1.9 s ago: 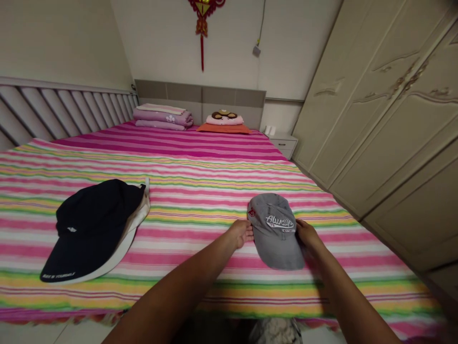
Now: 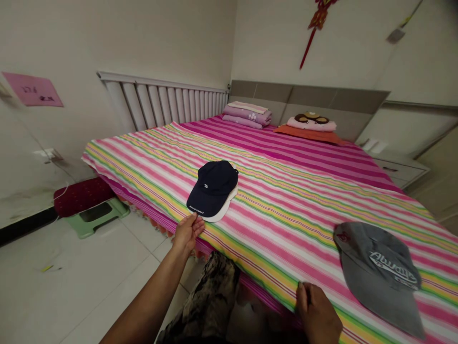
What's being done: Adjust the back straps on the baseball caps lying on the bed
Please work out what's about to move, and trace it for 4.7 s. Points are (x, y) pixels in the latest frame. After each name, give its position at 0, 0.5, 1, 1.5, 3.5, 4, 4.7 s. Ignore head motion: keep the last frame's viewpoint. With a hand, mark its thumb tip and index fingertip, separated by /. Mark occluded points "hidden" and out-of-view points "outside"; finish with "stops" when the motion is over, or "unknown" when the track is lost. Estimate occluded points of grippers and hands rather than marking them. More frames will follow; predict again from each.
navy baseball cap: (213, 187) (214, 178) (264, 233) (278, 262) (261, 278) (261, 282) (269, 299)
left hand: (197, 214)/(197, 216) (201, 196)/(199, 195) (250, 285)/(253, 269) (234, 262)/(246, 256) unknown
right hand: (301, 285)/(302, 289) (301, 284)/(301, 289) (325, 247)/(289, 230) (318, 248)/(301, 243) (308, 267)/(293, 264) (321, 276)/(300, 270) (320, 317)/(307, 292)

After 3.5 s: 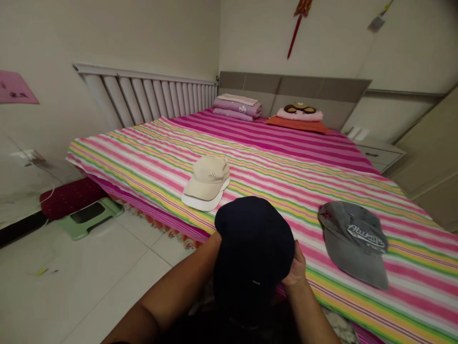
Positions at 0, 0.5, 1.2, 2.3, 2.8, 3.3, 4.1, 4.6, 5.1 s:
navy baseball cap: (253, 256) (253, 259) (260, 273) (256, 295) (250, 296) (245, 302) (241, 298) (240, 290) (240, 287)
right hand: (292, 241)/(280, 240) (302, 246)/(285, 244) (300, 278)/(291, 261) (332, 291)/(322, 290) (323, 255)/(303, 259) (292, 246)/(285, 253) (272, 236)/(273, 248) (271, 235)/(272, 243) (268, 235)/(271, 245)

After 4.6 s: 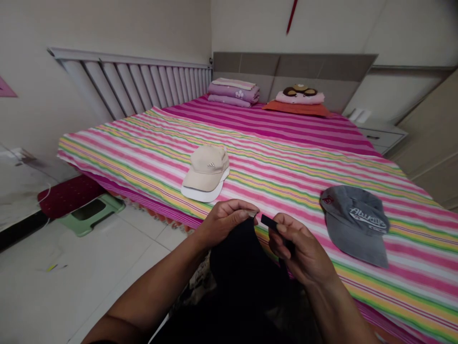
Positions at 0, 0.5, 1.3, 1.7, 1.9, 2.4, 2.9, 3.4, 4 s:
navy baseball cap: (245, 277) (244, 275) (241, 281) (242, 280) (243, 282) (241, 290) (239, 292) (239, 290) (238, 283)
left hand: (251, 214)/(257, 212) (253, 217)/(258, 212) (252, 225)/(265, 210) (257, 230)/(269, 213) (256, 233)/(263, 210) (258, 240)/(261, 225) (255, 244)/(259, 228) (257, 243)/(262, 227) (249, 229)/(255, 219)
right hand: (275, 223)/(277, 231) (273, 223)/(276, 233) (266, 226)/(269, 238) (264, 229)/(266, 238) (263, 228)/(266, 239) (264, 229)/(267, 241) (263, 234)/(264, 240) (260, 236)/(270, 233) (260, 230)/(261, 241)

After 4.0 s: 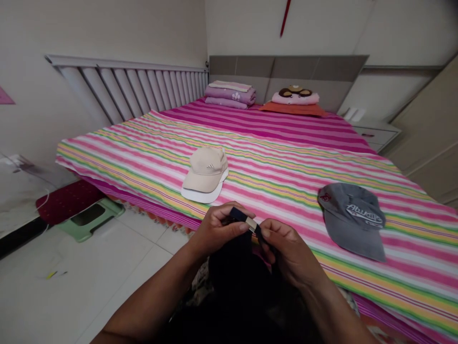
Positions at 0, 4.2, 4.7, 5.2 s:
navy baseball cap: (240, 279) (278, 246) (277, 237) (271, 247)

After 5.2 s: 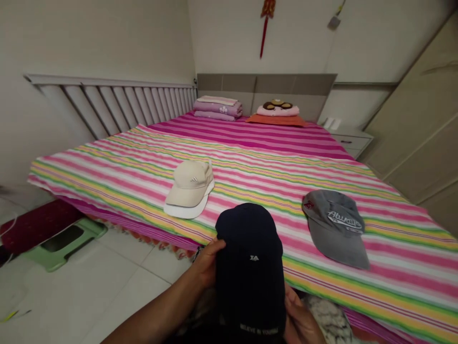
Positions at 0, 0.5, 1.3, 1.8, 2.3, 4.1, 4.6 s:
navy baseball cap: (250, 266) (256, 201) (254, 198) (252, 199) stops
beige baseball cap: (190, 183) (190, 183) (190, 183) (190, 183) (188, 184) (180, 287) (175, 289)
left hand: (229, 243)/(234, 239) (234, 178)/(246, 184) (241, 206)/(239, 200) (210, 216)/(207, 211) (180, 211)/(182, 209) unknown
right hand: (283, 295)/(274, 274) (275, 227)/(269, 218) (264, 217)/(264, 221) (260, 224)/(267, 221) (262, 244)/(262, 245) (258, 274)/(234, 232) (226, 343)/(211, 266)

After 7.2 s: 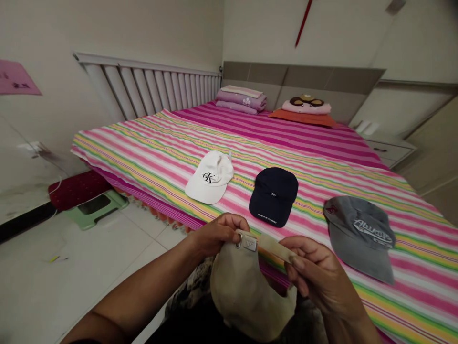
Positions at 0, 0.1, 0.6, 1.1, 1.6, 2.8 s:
left hand: (241, 239)/(247, 238) (239, 241)/(247, 239) (243, 243)/(246, 240) (249, 243)/(248, 241) (254, 242)/(249, 242) (253, 250)/(257, 237)
right hand: (289, 254)/(278, 245) (287, 255)/(276, 246) (280, 258)/(269, 253) (266, 251)/(265, 262) (266, 249)/(271, 264) (267, 240)/(268, 253)

